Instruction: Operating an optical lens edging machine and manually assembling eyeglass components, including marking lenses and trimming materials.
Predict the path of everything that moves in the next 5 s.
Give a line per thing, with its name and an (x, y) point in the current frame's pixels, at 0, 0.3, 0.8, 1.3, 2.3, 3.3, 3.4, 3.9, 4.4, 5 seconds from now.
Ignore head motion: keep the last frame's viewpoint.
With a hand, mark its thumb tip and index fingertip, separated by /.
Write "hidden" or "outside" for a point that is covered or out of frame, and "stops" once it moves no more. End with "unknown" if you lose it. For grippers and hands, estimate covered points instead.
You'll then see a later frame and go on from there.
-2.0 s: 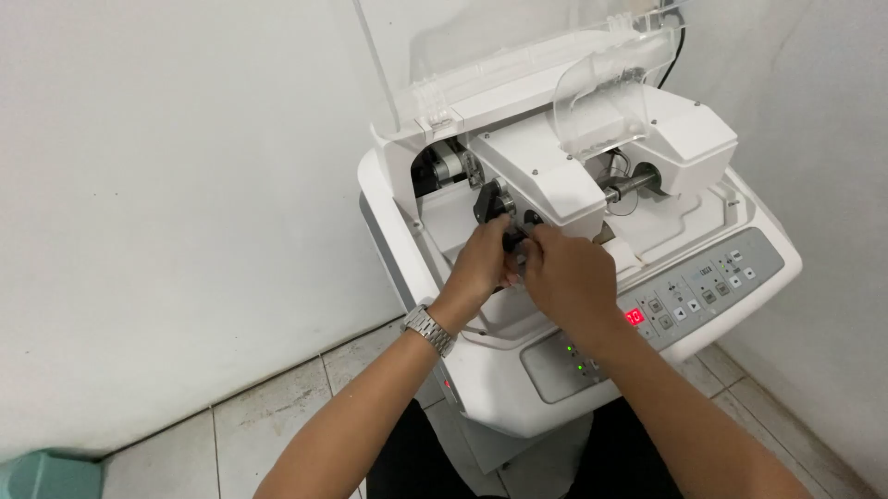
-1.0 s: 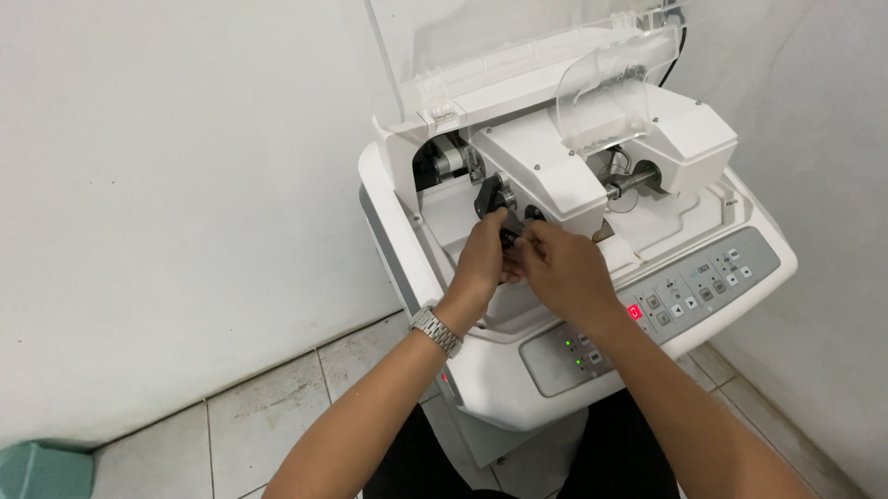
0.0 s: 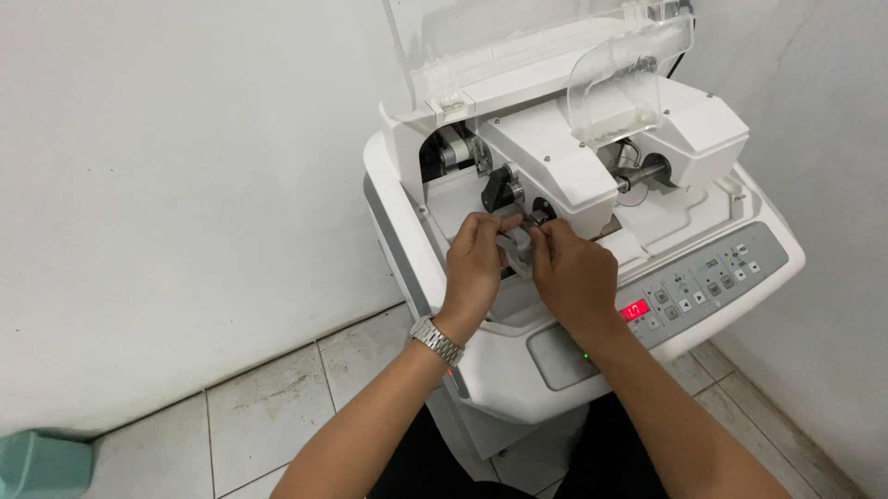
small black clamp knob: (507, 263) (512, 268) (522, 278) hidden hidden hidden hidden (552, 309) (588, 322) (544, 244)
clear lens template: (519, 244) (524, 244) (556, 256) (532, 229) (536, 228) (545, 245) (540, 225) stops
left hand: (490, 216)/(513, 228) (502, 219)/(523, 232) (562, 265)/(565, 270) (519, 247)/(523, 251) (530, 255)/(529, 258) (528, 241)/(545, 258) (536, 246)/(552, 265) (496, 245)/(548, 253) (549, 268)/(587, 267) (548, 245)/(526, 238)
right hand: (538, 230)/(542, 245) (541, 231)/(549, 244) (580, 247)/(580, 219) (549, 232)/(554, 242) (547, 232)/(555, 243) (554, 288)/(555, 254) (560, 287)/(560, 256) (629, 326)/(609, 284) (585, 334)/(589, 309) (689, 230)/(640, 266)

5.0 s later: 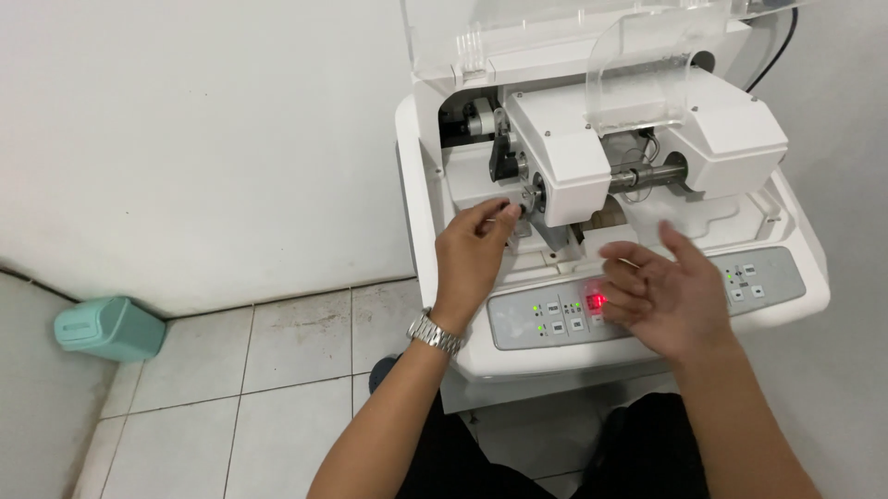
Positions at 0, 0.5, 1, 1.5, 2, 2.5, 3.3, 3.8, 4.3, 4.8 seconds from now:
left hand: (517, 210)/(505, 204) (510, 188)/(510, 199) (510, 204)/(508, 188) (508, 206)/(499, 192) (504, 198)/(501, 183) (481, 169)/(498, 167) (490, 174)/(510, 195) (487, 187)/(508, 184) (519, 205)/(516, 191) (531, 209)/(511, 202)
right hand: (665, 223)/(606, 249) (699, 297)/(677, 295) (689, 297)/(658, 296) (685, 300)/(657, 297) (687, 300)/(661, 300) (684, 301)/(659, 300) (697, 306)/(671, 306) (717, 304)/(697, 307) (705, 297)/(728, 330) (705, 297)/(728, 334)

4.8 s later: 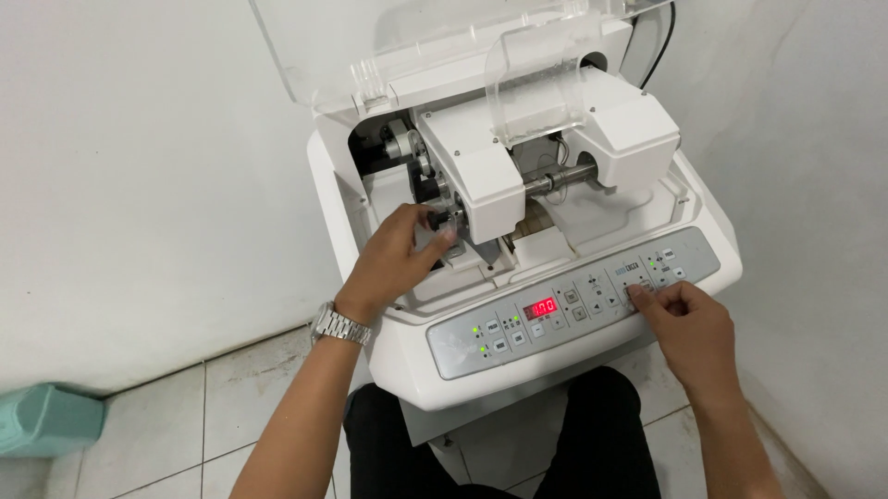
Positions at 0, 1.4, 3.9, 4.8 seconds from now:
small curved clear chamber cover: (536, 86) (555, 164) hidden hidden
large clear machine lid: (438, 32) (460, 10) hidden hidden
left hand: (452, 232)/(436, 225) (549, 56)/(504, 72) outside outside
right hand: (634, 290)/(659, 323) (627, 180)/(620, 166) unknown

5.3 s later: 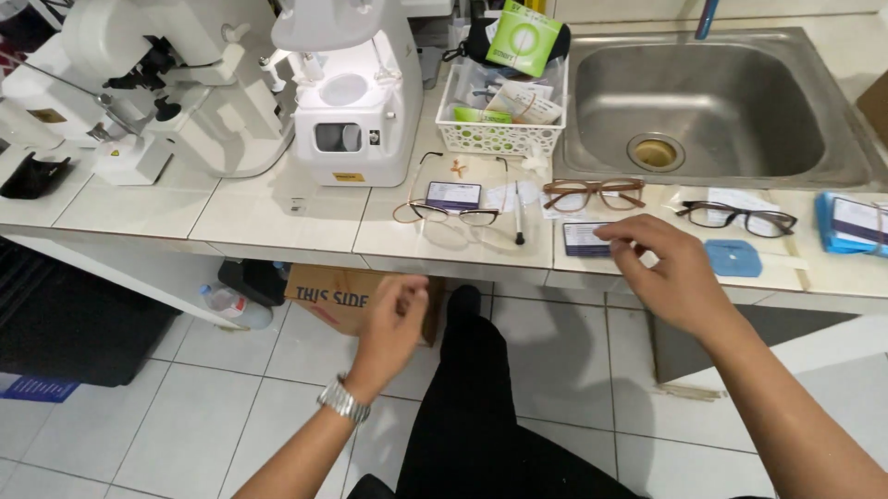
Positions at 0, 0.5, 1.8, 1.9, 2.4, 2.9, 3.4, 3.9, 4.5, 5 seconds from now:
black browline eyeglasses: (455, 213) (461, 209) (409, 168) (416, 170) (422, 171) (426, 166) (421, 158) (425, 135) (442, 137) (438, 127)
white tissue: hidden hidden (393, 163) (408, 143) (404, 154) (395, 189) (387, 197) (501, 131) (452, 118) (486, 165)
left hand: (424, 301)/(429, 287) (449, 209)/(457, 204) (404, 172)/(429, 136) (408, 173)/(432, 135) (404, 165)/(440, 137) (397, 151)/(434, 124) (403, 140)/(428, 112) (404, 120)/(427, 102) (421, 126)/(443, 103) (420, 112)/(440, 90)
right hand: (622, 247)/(601, 237) (561, 190)/(544, 181) (418, 152)/(387, 137) (433, 131)/(403, 120) (427, 134)/(403, 132) (414, 180)/(397, 170) (404, 185)/(388, 189) (503, 140)/(506, 141) (460, 117)/(450, 126) (496, 156)/(491, 161)

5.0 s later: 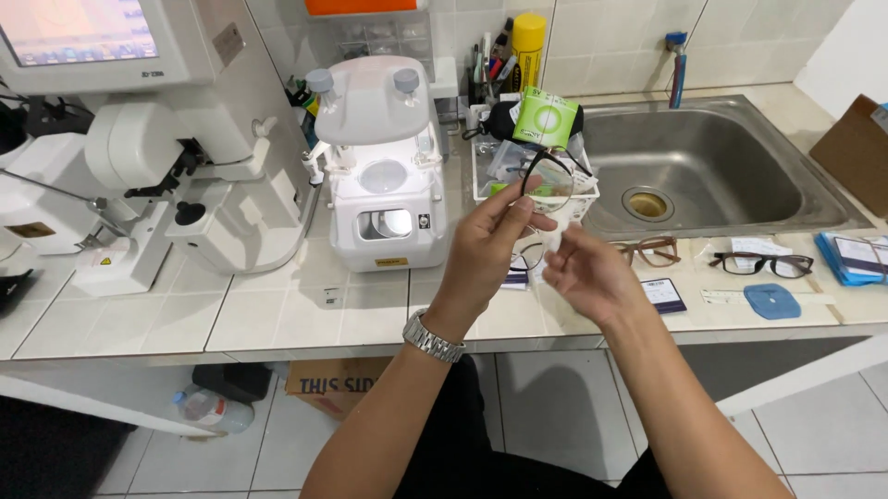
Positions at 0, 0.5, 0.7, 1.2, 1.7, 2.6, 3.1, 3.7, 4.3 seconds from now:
black browline eyeglasses: (537, 209) (554, 212) (548, 226) (523, 256) (555, 208) (561, 243) (620, 243) (641, 275) (592, 307)
white tissue: (558, 236) (543, 250) (558, 250) hidden hidden hidden hidden hidden hidden
left hand: (529, 198)/(537, 175) (550, 209)/(557, 183) (538, 218)/(548, 194) (513, 248)/(526, 239) (555, 214)/(562, 202) (563, 246)/(522, 177) (537, 258)/(528, 228) (527, 307)/(513, 272) (515, 247)/(507, 253)
right hand: (566, 226)/(565, 232) (546, 248)/(552, 247) (562, 256)/(562, 241) outside unknown

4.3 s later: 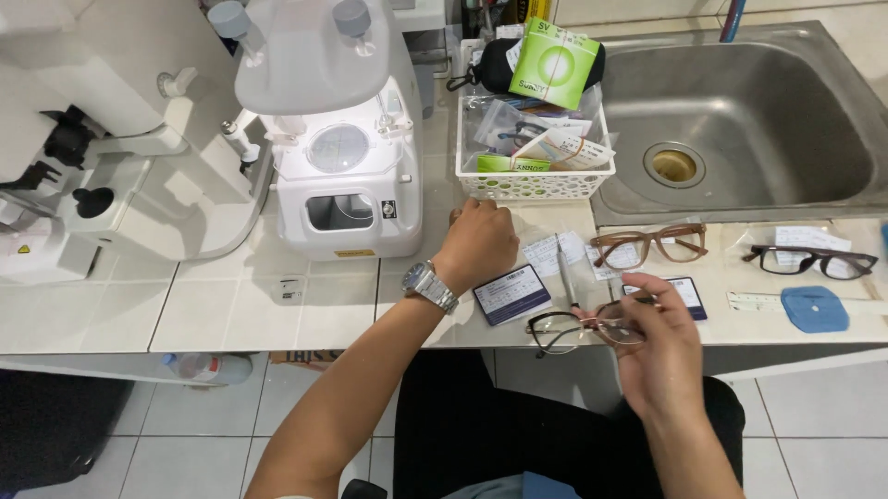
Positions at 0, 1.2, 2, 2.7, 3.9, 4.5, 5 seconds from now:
black browline eyeglasses: (590, 326) (587, 310) (592, 317) (592, 336) (708, 299) (688, 312) (650, 300)
clear plastic sleeve with paper slip: (554, 254) (536, 266) (533, 284) (549, 297) (556, 300) (580, 318) (586, 316)
left hand: (507, 233)/(497, 239) (521, 235)/(523, 245) (560, 328)/(548, 239) (556, 330)/(565, 247) (590, 351)/(571, 259) (605, 362)/(591, 282) (608, 356)/(593, 277)
right hand: (624, 301)/(624, 283) (573, 264)/(574, 249) (569, 286)/(571, 263) (577, 298)/(565, 291) (883, 259)/(819, 289) (835, 249)/(792, 281) (753, 242)/(733, 286)

